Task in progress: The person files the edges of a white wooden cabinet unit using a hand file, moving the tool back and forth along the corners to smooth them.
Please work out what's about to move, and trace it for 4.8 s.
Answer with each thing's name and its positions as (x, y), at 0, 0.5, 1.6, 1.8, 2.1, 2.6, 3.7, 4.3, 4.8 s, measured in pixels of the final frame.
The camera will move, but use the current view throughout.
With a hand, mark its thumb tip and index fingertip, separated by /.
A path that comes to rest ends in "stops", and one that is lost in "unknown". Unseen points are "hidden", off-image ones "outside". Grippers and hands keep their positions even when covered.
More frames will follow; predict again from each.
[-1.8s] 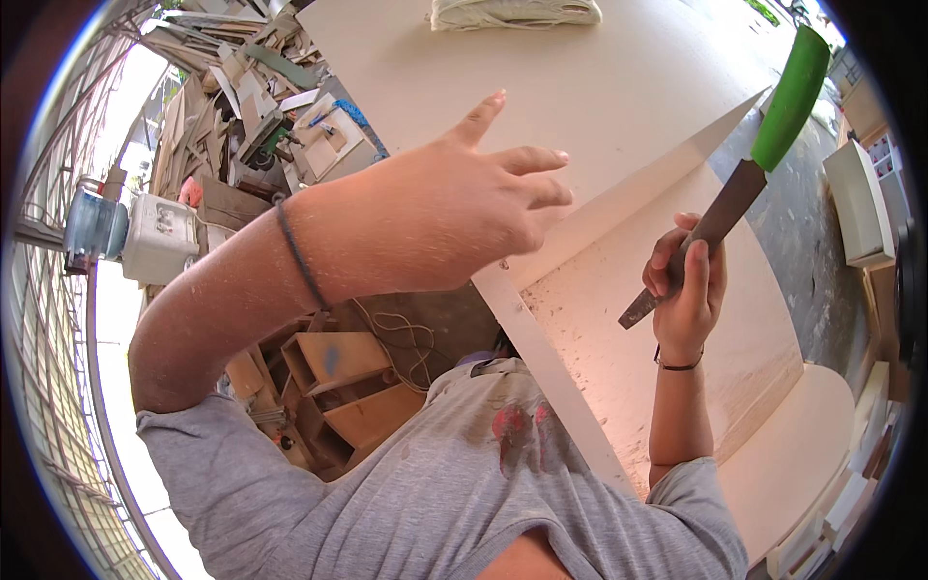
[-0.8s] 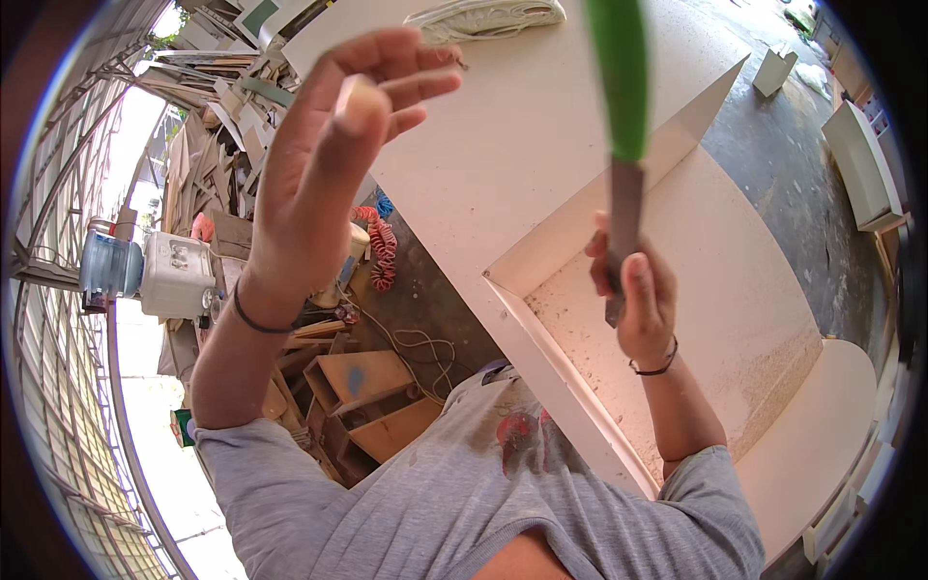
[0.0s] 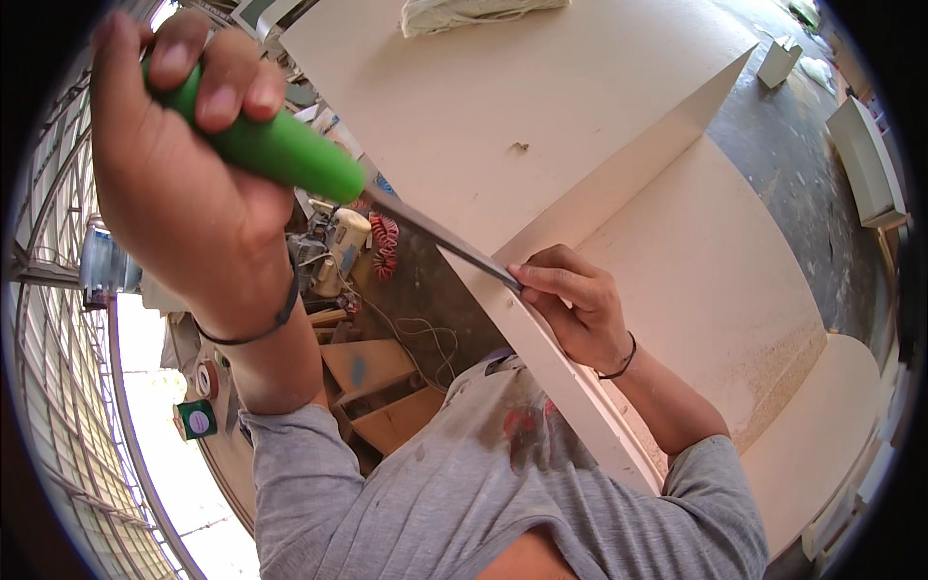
metal hand file with green handle: (389, 204) (427, 201) (250, 356) (240, 367) (284, 353) (327, 309) (370, 281) (360, 291) (493, 417)
left hand: (132, 18)/(160, 32) (195, 19)/(226, 54) unknown
right hand: (528, 293)/(512, 270) (542, 287)/(524, 266) (555, 246)/(548, 220) (523, 297)/(527, 257) (525, 306)/(527, 262) (542, 288)/(557, 302) (574, 243)/(587, 212) (562, 221)/(579, 208) (778, 424)/(777, 426)

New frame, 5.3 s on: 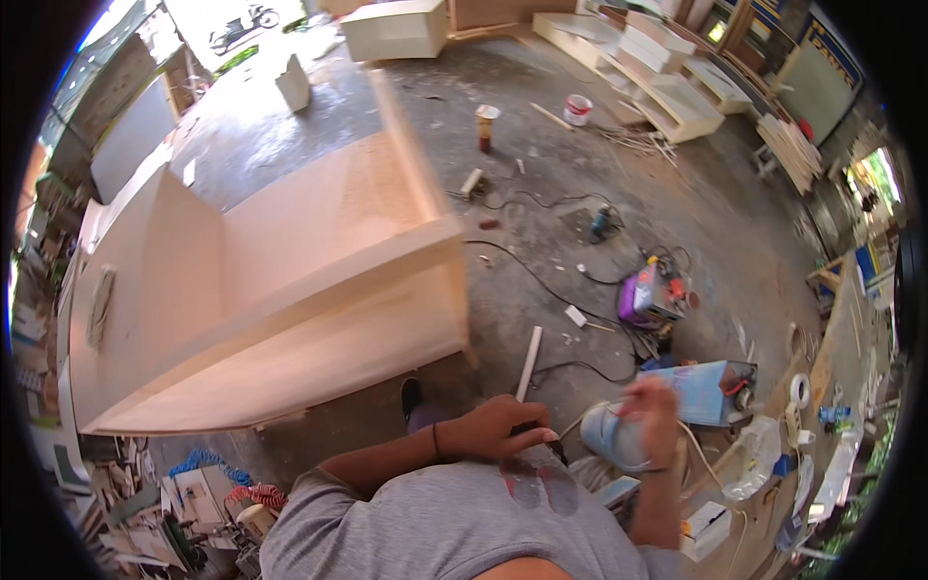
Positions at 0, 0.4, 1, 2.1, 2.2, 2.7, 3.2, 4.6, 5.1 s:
metal hand file with green handle: (548, 442) (584, 357) (631, 198) (414, 67) (402, 64) (271, 98) (192, 123) (91, 320) (109, 318)
left hand: (549, 438)/(540, 434) (630, 409)/(622, 402) (551, 173)/(548, 177) (500, 231)/(499, 245) (511, 227)/(512, 241) (434, 177)/(438, 181) (294, 154)/(296, 170) (149, 360)/(153, 406) unknown
right hand: (649, 387)/(621, 399) (595, 354)/(572, 361) (627, 196)/(623, 196) (413, 62)/(413, 68) (393, 62)/(395, 68) (282, 98)/(279, 105) (208, 117)/(205, 130) (68, 295)/(73, 318) (92, 298)/(98, 321)

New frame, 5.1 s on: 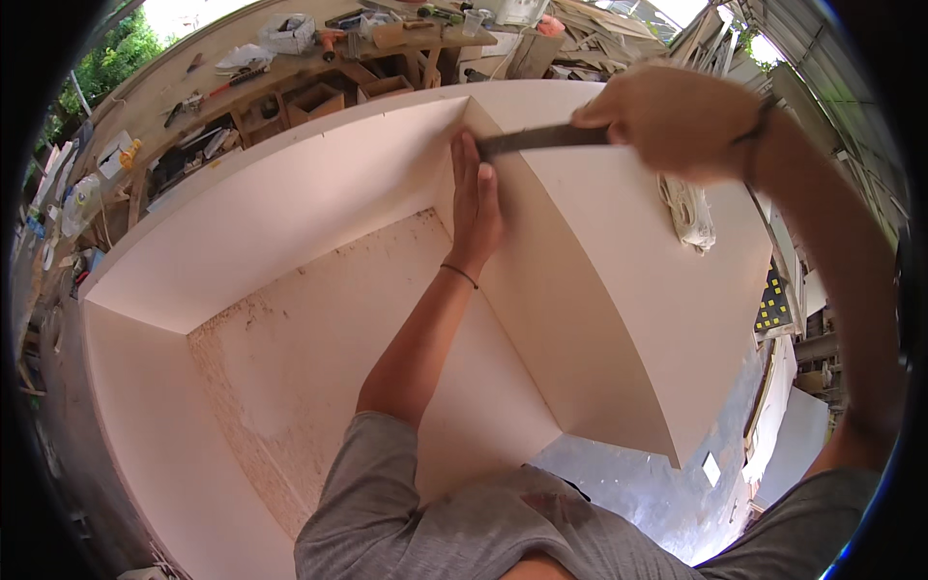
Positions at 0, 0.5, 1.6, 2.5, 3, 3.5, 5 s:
metal hand file with green handle: (580, 135) (586, 154) (656, 213) (595, 273) (607, 307) (628, 339) (672, 411)
right hand: (632, 132)/(602, 120) (648, 155)/(614, 148) (710, 232)/(684, 198) (654, 299)/(644, 303) (657, 338)/(641, 323) (677, 379)/(662, 352) (714, 453)/(694, 419)

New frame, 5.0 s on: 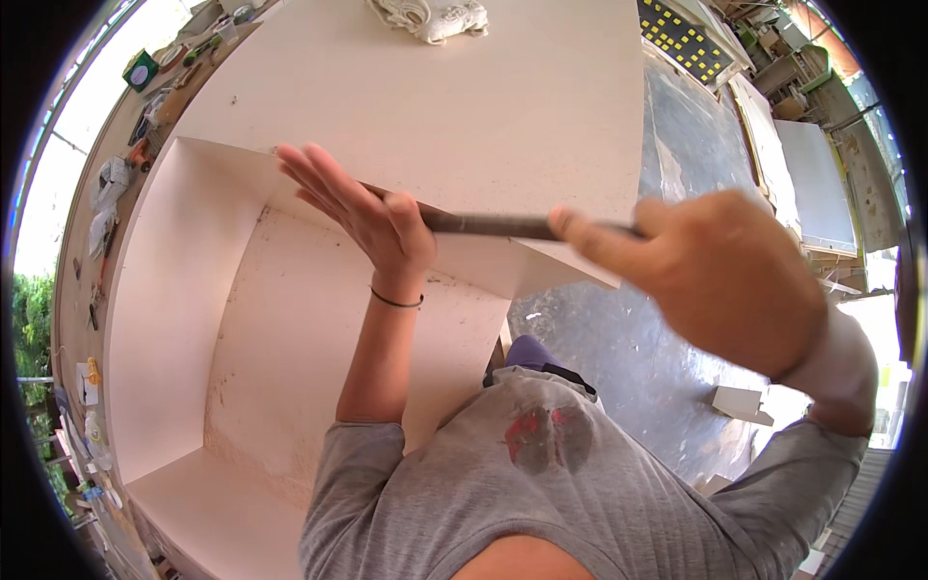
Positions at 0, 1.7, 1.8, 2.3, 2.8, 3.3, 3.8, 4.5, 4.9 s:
metal hand file with green handle: (529, 228) (601, 266) (595, 271) (604, 275) (648, 364) (701, 307) (758, 263) (604, 71) (404, 131)
left hand: (401, 200)/(299, 155) (467, 230)/(353, 165) (467, 230)/(358, 166) (482, 232)/(395, 165) (541, 263)/(542, 240) (388, 186)/(336, 186) (449, 191)/(363, 182) (449, 169)/(385, 128) (242, 133)/(210, 125)
right hand: (646, 247)/(576, 218) (688, 291)/(655, 267) (682, 294)/(649, 271) (680, 303)/(648, 280) (696, 375)/(692, 364) (705, 347)/(702, 332) (749, 301)/(745, 271) (709, 179)/(674, 85) (533, 121)/(447, 100)

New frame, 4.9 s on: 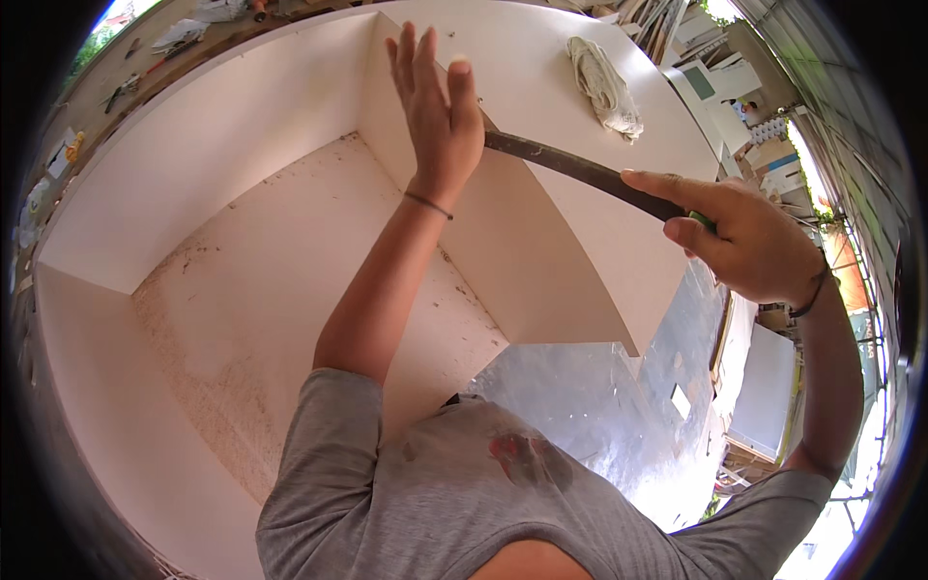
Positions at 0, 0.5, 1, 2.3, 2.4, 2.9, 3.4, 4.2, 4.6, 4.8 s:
metal hand file with green handle: (602, 177) (561, 221) (603, 241) (605, 322) (602, 321) (624, 339) (626, 342) (612, 345) (607, 345) (570, 393)
left hand: (477, 69)/(439, 35) (471, 120)/(423, 80) (526, 131)/(460, 70) (568, 238)/(512, 148) (563, 242)/(506, 155) (593, 268)/(557, 170) unknown
right hand: (679, 228)/(638, 182) (630, 260)/(592, 221) (677, 297)/(641, 256) (679, 379)/(643, 341) (674, 381)/(639, 342) (686, 397)/(657, 359) (684, 400)/(657, 364) (672, 398)/(642, 363) (655, 401)/(628, 367) (611, 435)/(589, 404)

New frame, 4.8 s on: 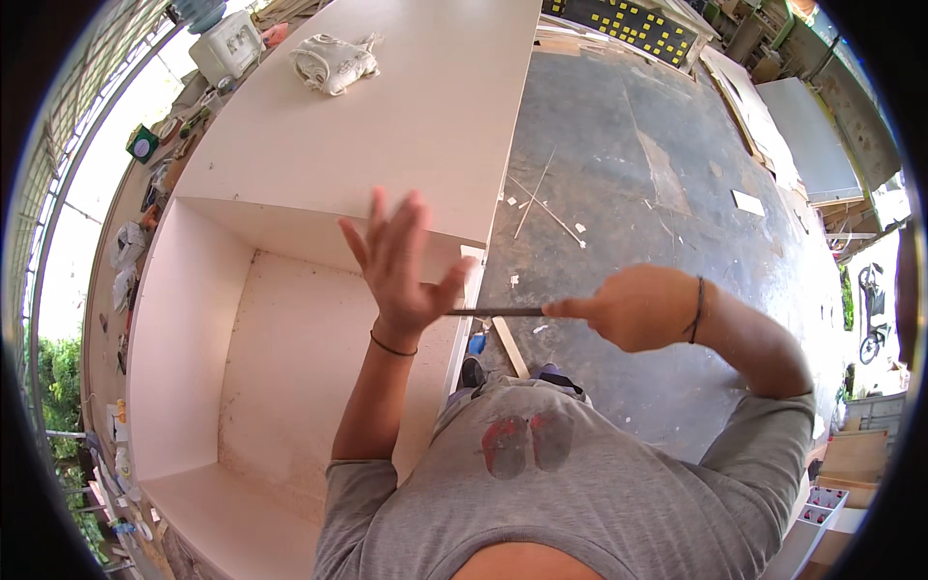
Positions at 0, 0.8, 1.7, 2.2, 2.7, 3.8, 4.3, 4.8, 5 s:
metal hand file with green handle: (522, 312) (583, 329) (572, 337) (579, 343) (612, 337) (650, 273) (662, 191) (665, 139) (649, 118)
left hand: (461, 252)/(414, 204) (419, 248)/(349, 223) (256, 179)/(226, 187) (308, 157)/(271, 145) (619, 294)/(609, 251) (582, 276)/(565, 297) (561, 66)/(543, 59) (525, 11)/outside (525, 7)/(525, 2)
right hand: (604, 323)/(554, 307) (630, 356)/(612, 330) (620, 366)/(602, 340) (620, 372)/(603, 347) (646, 364)/(631, 339) (660, 300)/(657, 296) (663, 277)/(661, 281) (664, 148)/(668, 152) (646, 127)/(649, 130)

